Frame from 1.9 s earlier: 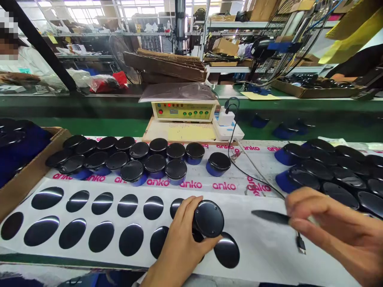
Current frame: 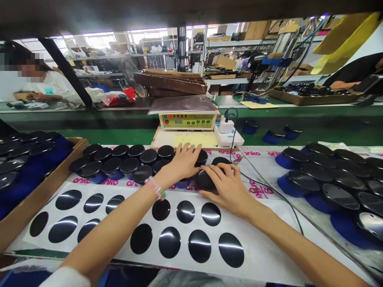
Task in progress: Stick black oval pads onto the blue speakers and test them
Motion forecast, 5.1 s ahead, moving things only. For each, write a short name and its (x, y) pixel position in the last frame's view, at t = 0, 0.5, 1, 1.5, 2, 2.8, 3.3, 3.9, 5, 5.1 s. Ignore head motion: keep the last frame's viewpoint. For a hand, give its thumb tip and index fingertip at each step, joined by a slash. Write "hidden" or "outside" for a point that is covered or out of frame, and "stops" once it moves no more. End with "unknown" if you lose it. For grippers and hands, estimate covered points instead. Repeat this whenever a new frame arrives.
blue speaker with black base: (208, 180) (204, 161) (201, 158) (203, 152) stops
blue speaker with black base: (200, 157) (198, 221) (190, 218) (184, 212) (184, 211) (194, 219) (193, 219) (204, 204) (210, 173) (210, 173)
blue speaker with black base: (182, 175) (182, 175) (182, 175) (182, 175) (182, 175) (182, 175) (182, 175) (182, 175) (204, 215) (204, 216)
black oval pad: (211, 214) (211, 214) (211, 214) (211, 214) (218, 214) (195, 216) (193, 215) (204, 202) hidden hidden
black oval pad: (231, 250) (231, 250) (231, 250) (231, 250) (231, 250) (231, 250) (231, 250) (231, 250) (262, 231) (232, 220)
left hand: (198, 164)/(201, 147) (199, 232)/(200, 199) (193, 228)/(191, 198) (190, 220)/(173, 188) (189, 221)/(172, 188) (198, 238)/(186, 193) (199, 236)/(187, 194) (176, 215)/(173, 182) (208, 228)/(197, 190) (206, 228)/(195, 189)
right hand: (202, 189)/(202, 167) (201, 167)/(202, 149) (199, 167)/(198, 150) (207, 197)/(203, 190) (222, 210)/(225, 219) (200, 203)/(207, 217) (201, 205)/(206, 218) (198, 212)/(199, 181) (261, 219)/(271, 223) (242, 209)/(248, 217)

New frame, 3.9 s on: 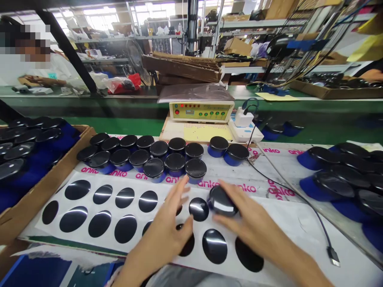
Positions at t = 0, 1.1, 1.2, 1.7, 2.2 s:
blue speaker with black base: (223, 203) (227, 170) stops
blue speaker with black base: (195, 170) (221, 214) stops
black oval pad: (249, 254) (290, 237) (255, 223) (223, 212) (222, 212)
left hand: (192, 212)/(190, 177) (224, 227)/(215, 187) (223, 227)/(212, 186) (226, 230)/(212, 188) (227, 227)/(212, 188)
right hand: (215, 210)/(217, 177) (297, 228)/(307, 232) (274, 215)/(278, 223) (233, 200)/(240, 215) (233, 202)/(239, 215)

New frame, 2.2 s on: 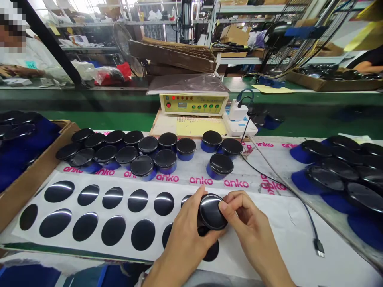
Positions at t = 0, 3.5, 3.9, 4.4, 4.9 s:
blue speaker with black base: (212, 213) (244, 166) stops
blue speaker with black base: (186, 148) (183, 197) (173, 200) (181, 207) (181, 207)
black oval pad: (211, 250) (211, 250) (202, 247) (234, 234) (180, 205)
left hand: (218, 226)/(203, 187) (187, 198)/(183, 172) (179, 207)/(163, 178) (184, 220)/(174, 185) (188, 224)/(174, 181)

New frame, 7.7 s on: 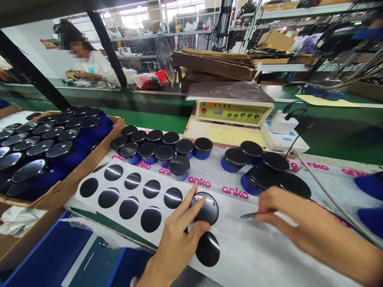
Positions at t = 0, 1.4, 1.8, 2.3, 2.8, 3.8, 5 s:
blue speaker with black base: (204, 210) (206, 213) (206, 214) (205, 213) (226, 178) stops
blue speaker with black base: (202, 147) (202, 147) (202, 147) (202, 147) (202, 147) (198, 207) (204, 214)
black oval pad: (250, 215) (205, 211) (205, 211) (206, 211) hidden hidden hidden
black oval pad: (208, 249) (208, 249) (208, 249) (208, 249) (208, 249) (226, 246) (205, 213)
left hand: (206, 219)/(204, 194) (209, 227)/(198, 193) (210, 227)/(197, 193) (210, 226)/(198, 193) (193, 167)/(196, 150) (207, 224)/(197, 187) (211, 234)/(199, 188)
right hand: (257, 214)/(263, 218) (210, 197)/(221, 208) (209, 197)/(220, 208) (210, 197)/(218, 198) (220, 189)/(215, 166) (229, 236)/(235, 243) (212, 199)/(212, 205)

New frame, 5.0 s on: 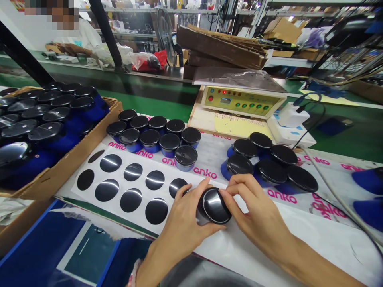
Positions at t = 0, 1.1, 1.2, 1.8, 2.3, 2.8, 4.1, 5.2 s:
blue speaker with black base: (214, 206) (214, 205) (214, 200) (214, 141) stops
blue speaker with black base: (186, 158) (186, 158) (186, 158) (182, 165) (176, 180) (196, 196) (205, 205) (207, 205)
black oval pad: (206, 200) (206, 200) (206, 200) (206, 200) (200, 201) (218, 204) (206, 203) (207, 203)
left hand: (220, 226)/(211, 180) (220, 223)/(209, 176) (215, 220)/(201, 174) (191, 172)/(175, 152) (182, 185)/(169, 167) (198, 205)/(186, 179) (208, 220)/(197, 186) (204, 221)/(185, 181)
right hand: (225, 192)/(225, 197) (221, 191)/(215, 189) (212, 216)/(206, 186) (209, 174)/(204, 165) (207, 212)/(194, 208) (236, 204)/(230, 211) (212, 189)/(218, 200) (205, 224)/(196, 185)

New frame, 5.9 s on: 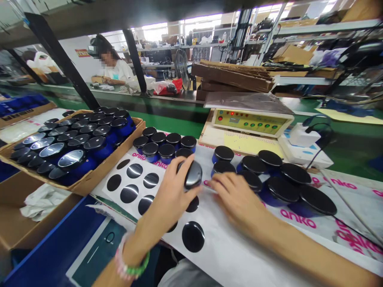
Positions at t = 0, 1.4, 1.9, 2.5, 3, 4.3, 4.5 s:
blue speaker with black base: (190, 175) (200, 216) (200, 215) (200, 215) (200, 153) (194, 150) (194, 150)
blue speaker with black base: (183, 154) (183, 154) (183, 154) (183, 154) (184, 159) (175, 180) (175, 180)
black oval pad: (193, 236) (199, 212) (200, 212) (201, 214) hidden hidden hidden
black oval pad: (192, 203) (192, 203) (192, 203) (192, 203) (192, 203) (184, 176) (183, 178)
left hand: (199, 180)/(194, 153) (207, 231)/(194, 189) unknown
right hand: (216, 196)/(206, 187) (204, 198)/(214, 212) (204, 198)/(214, 210) (199, 228)/(191, 195) (199, 160)/(196, 148) (181, 164)/(191, 174) (181, 166)/(189, 176)

